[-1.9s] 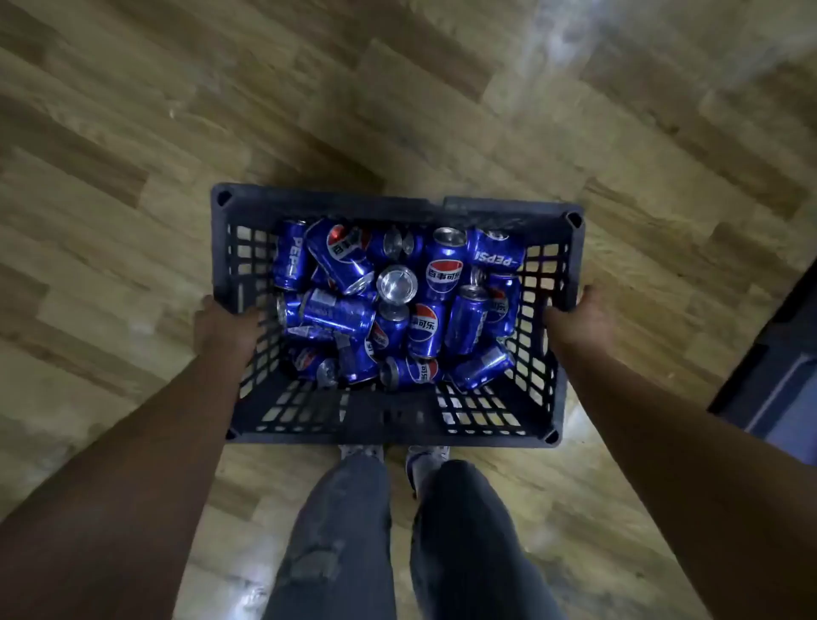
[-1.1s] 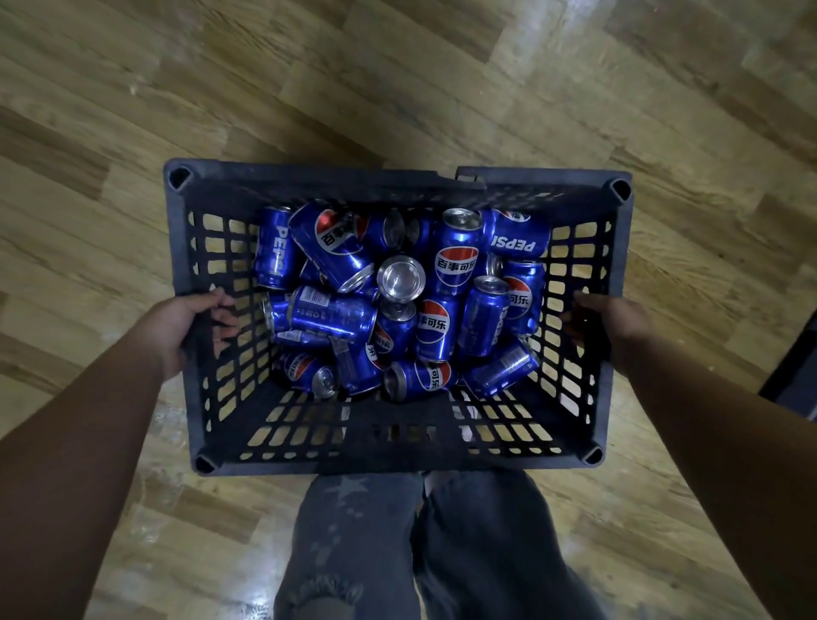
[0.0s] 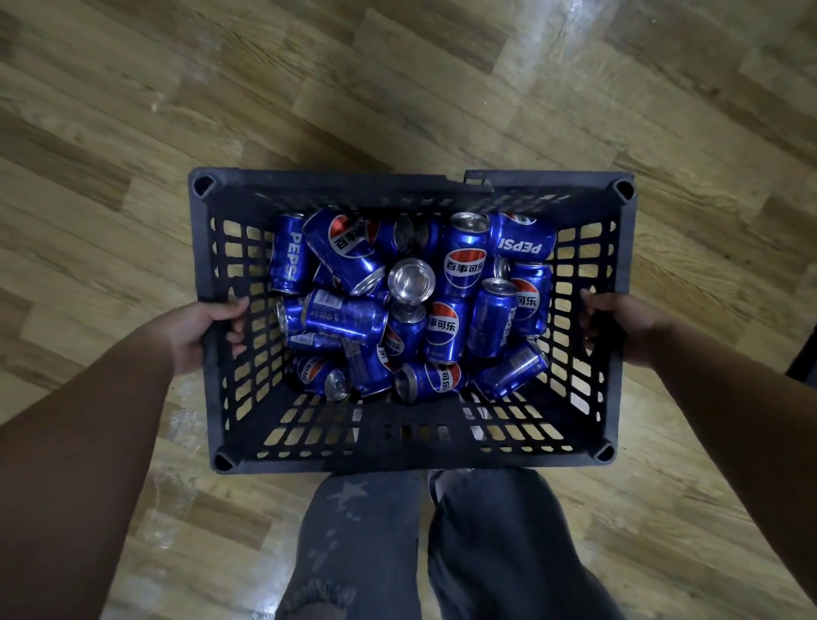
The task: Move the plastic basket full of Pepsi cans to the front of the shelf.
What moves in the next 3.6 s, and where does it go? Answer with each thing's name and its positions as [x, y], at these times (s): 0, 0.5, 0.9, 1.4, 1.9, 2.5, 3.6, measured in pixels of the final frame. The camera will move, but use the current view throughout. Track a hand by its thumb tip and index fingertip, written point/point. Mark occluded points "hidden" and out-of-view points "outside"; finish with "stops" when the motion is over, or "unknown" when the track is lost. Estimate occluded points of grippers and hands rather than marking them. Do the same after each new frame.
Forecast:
black plastic basket: [412, 320] [411, 317] [410, 324] [416, 330] [413, 311] [413, 325] outside
left hand: [252, 306]/[245, 315] [254, 303]/[235, 318] [236, 349]/[217, 332] [245, 341]/[225, 323] [258, 303]/[249, 302] [244, 331]/[220, 317] outside
right hand: [577, 297]/[592, 311] [573, 293]/[595, 311] [576, 309]/[601, 315] [584, 311]/[612, 317] [580, 289]/[604, 299] [585, 301]/[612, 308] outside

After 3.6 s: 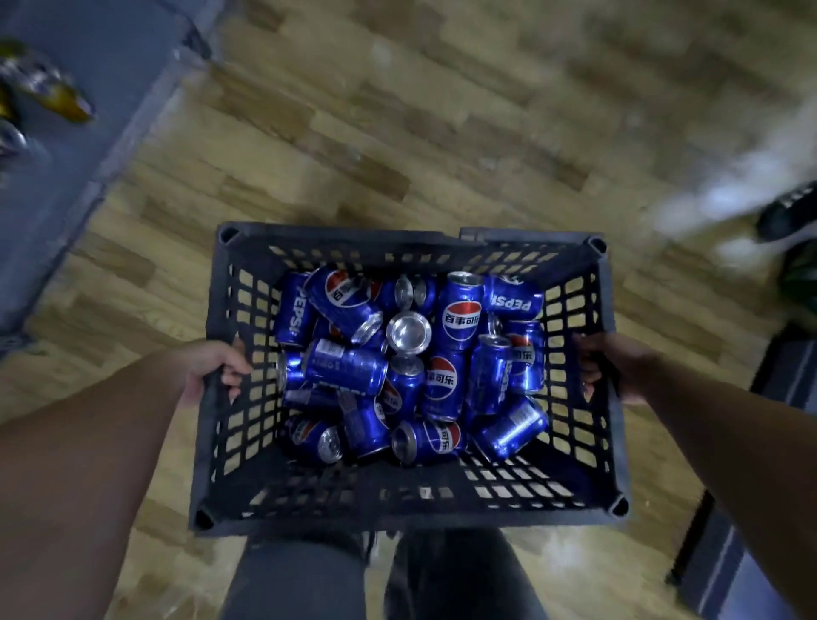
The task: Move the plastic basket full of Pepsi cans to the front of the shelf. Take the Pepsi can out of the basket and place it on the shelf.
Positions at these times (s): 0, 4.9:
black plastic basket: [411, 380] outside
left hand: [246, 377]/[231, 358] outside
right hand: [571, 342]/[589, 353] outside

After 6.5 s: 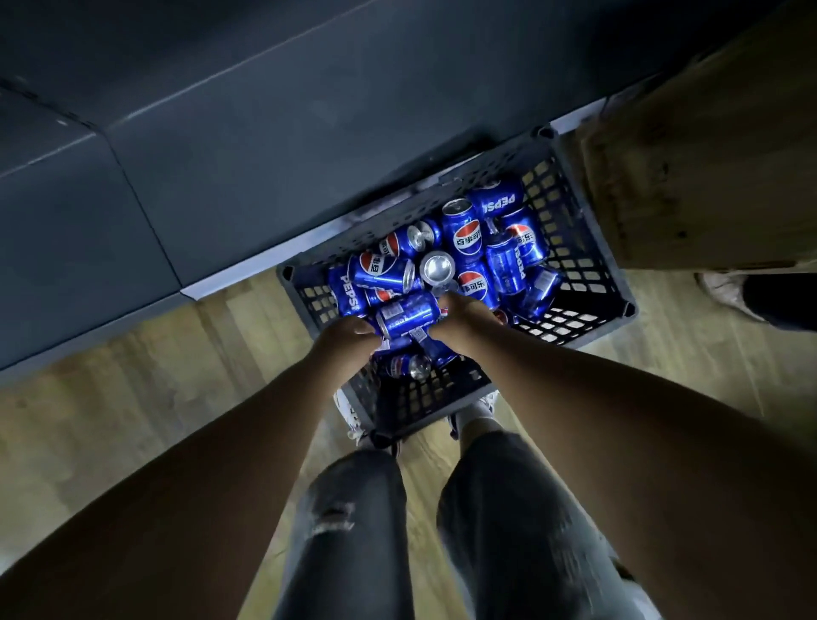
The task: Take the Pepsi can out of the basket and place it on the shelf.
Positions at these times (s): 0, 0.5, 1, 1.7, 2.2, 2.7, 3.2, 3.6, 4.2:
blue Pepsi can: [437, 268] [437, 268] [433, 270] [439, 298] [446, 319] [392, 270] hidden hidden hidden
left hand: [377, 339]/[377, 338] [414, 312]/[417, 314] [415, 310]/[419, 311] [408, 318]/[418, 325] [354, 388]/[366, 388] [182, 342]/[193, 376] unknown
right hand: [437, 324]/[442, 293] [439, 278]/[428, 249] [435, 269]/[423, 249] [442, 311]/[446, 278] [417, 339]/[452, 287] [261, 307]/[369, 233] unknown

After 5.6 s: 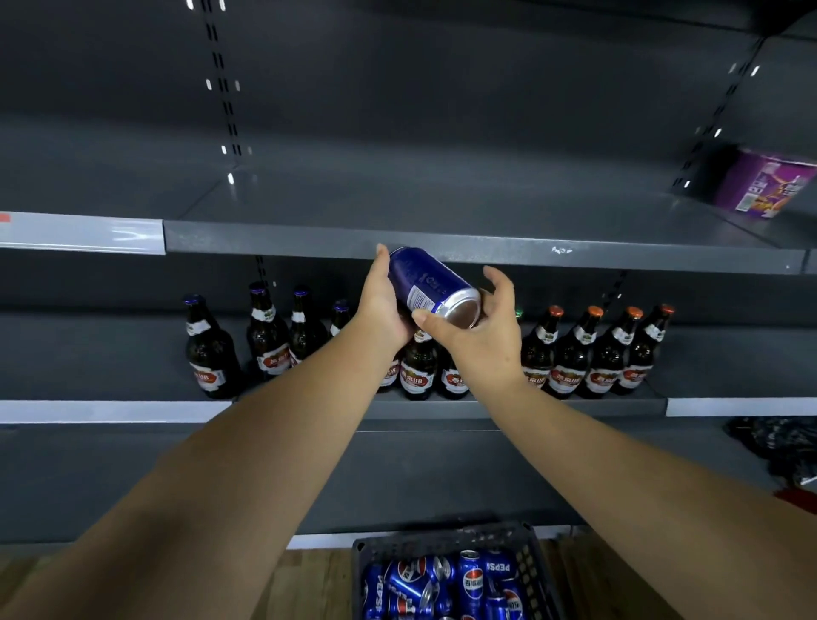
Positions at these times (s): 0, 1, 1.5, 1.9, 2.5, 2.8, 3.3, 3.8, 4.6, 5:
blue Pepsi can: [433, 288] [425, 294] [427, 283] [426, 283] [426, 287] [429, 282] [429, 268] [435, 259] [449, 250] [431, 176]
left hand: [391, 244]/[426, 265] [441, 236]/[431, 253] [436, 215]/[431, 245] [436, 219]/[429, 240] [426, 220]/[420, 243] [447, 221]/[426, 236] [434, 205]/[438, 228] [440, 189]/[437, 212] [466, 198]/[461, 202] [370, 116]/[388, 143]
right hand: [413, 314]/[477, 261] [394, 337]/[420, 299] [399, 322]/[405, 302] [387, 314]/[414, 295] [395, 322]/[407, 303] [401, 316]/[426, 289] [408, 305]/[400, 285] [412, 296]/[424, 264] [430, 283]/[446, 253] [401, 214]/[419, 192]

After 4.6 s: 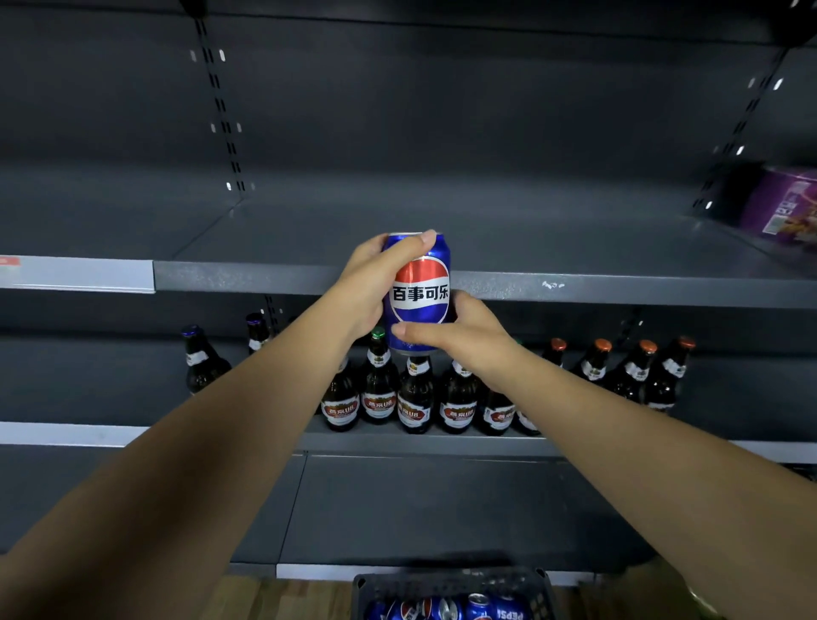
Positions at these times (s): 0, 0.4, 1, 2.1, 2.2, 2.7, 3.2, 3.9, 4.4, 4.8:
blue Pepsi can: [416, 291] [395, 218] [272, 143] [257, 174] [258, 174] [258, 173] [258, 173] [260, 175] [253, 175] [253, 175]
left hand: [433, 238]/[431, 242] [336, 159]/[356, 185] [234, 179]/[239, 184] [221, 190]/[225, 193] [224, 193]/[230, 197] [228, 194]/[232, 195] [230, 198]/[234, 200] [231, 202]/[234, 202] [260, 192]/[259, 192] [343, 232]/[353, 232]
right hand: [393, 327]/[413, 295] [363, 257]/[383, 234] [242, 171]/[273, 157] [237, 200]/[265, 184] [239, 199]/[265, 184] [238, 198]/[264, 184] [240, 198]/[268, 183] [242, 201]/[276, 188] [271, 198]/[310, 180] [347, 232]/[377, 205]

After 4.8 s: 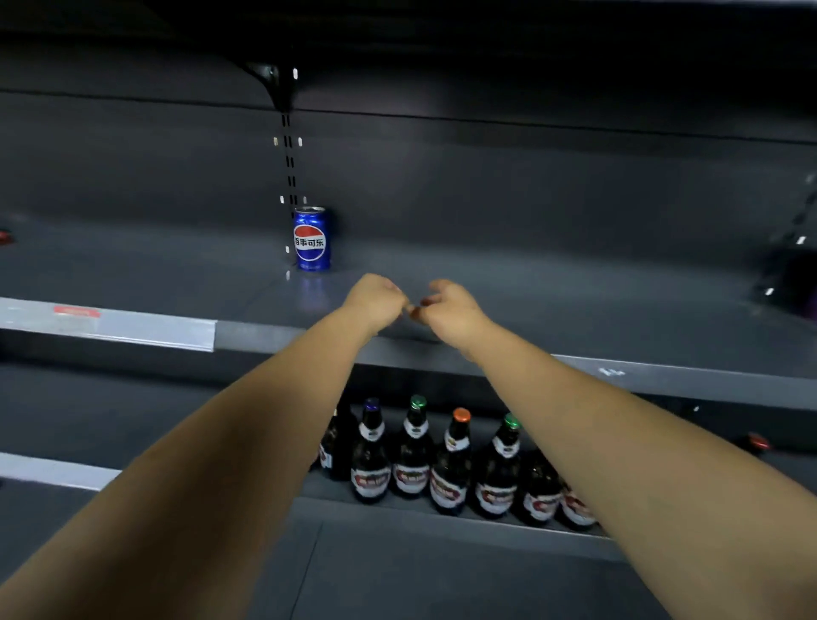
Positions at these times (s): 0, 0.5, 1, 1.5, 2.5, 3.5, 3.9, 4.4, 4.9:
left hand: [399, 308]/[409, 309] [484, 400]/[498, 404] [484, 447]/[495, 455] [495, 509]/[501, 520] outside outside outside outside outside
right hand: [403, 308]/[431, 281] [490, 408]/[501, 412] [499, 459]/[499, 455] [513, 519]/[506, 517] outside outside outside outside outside

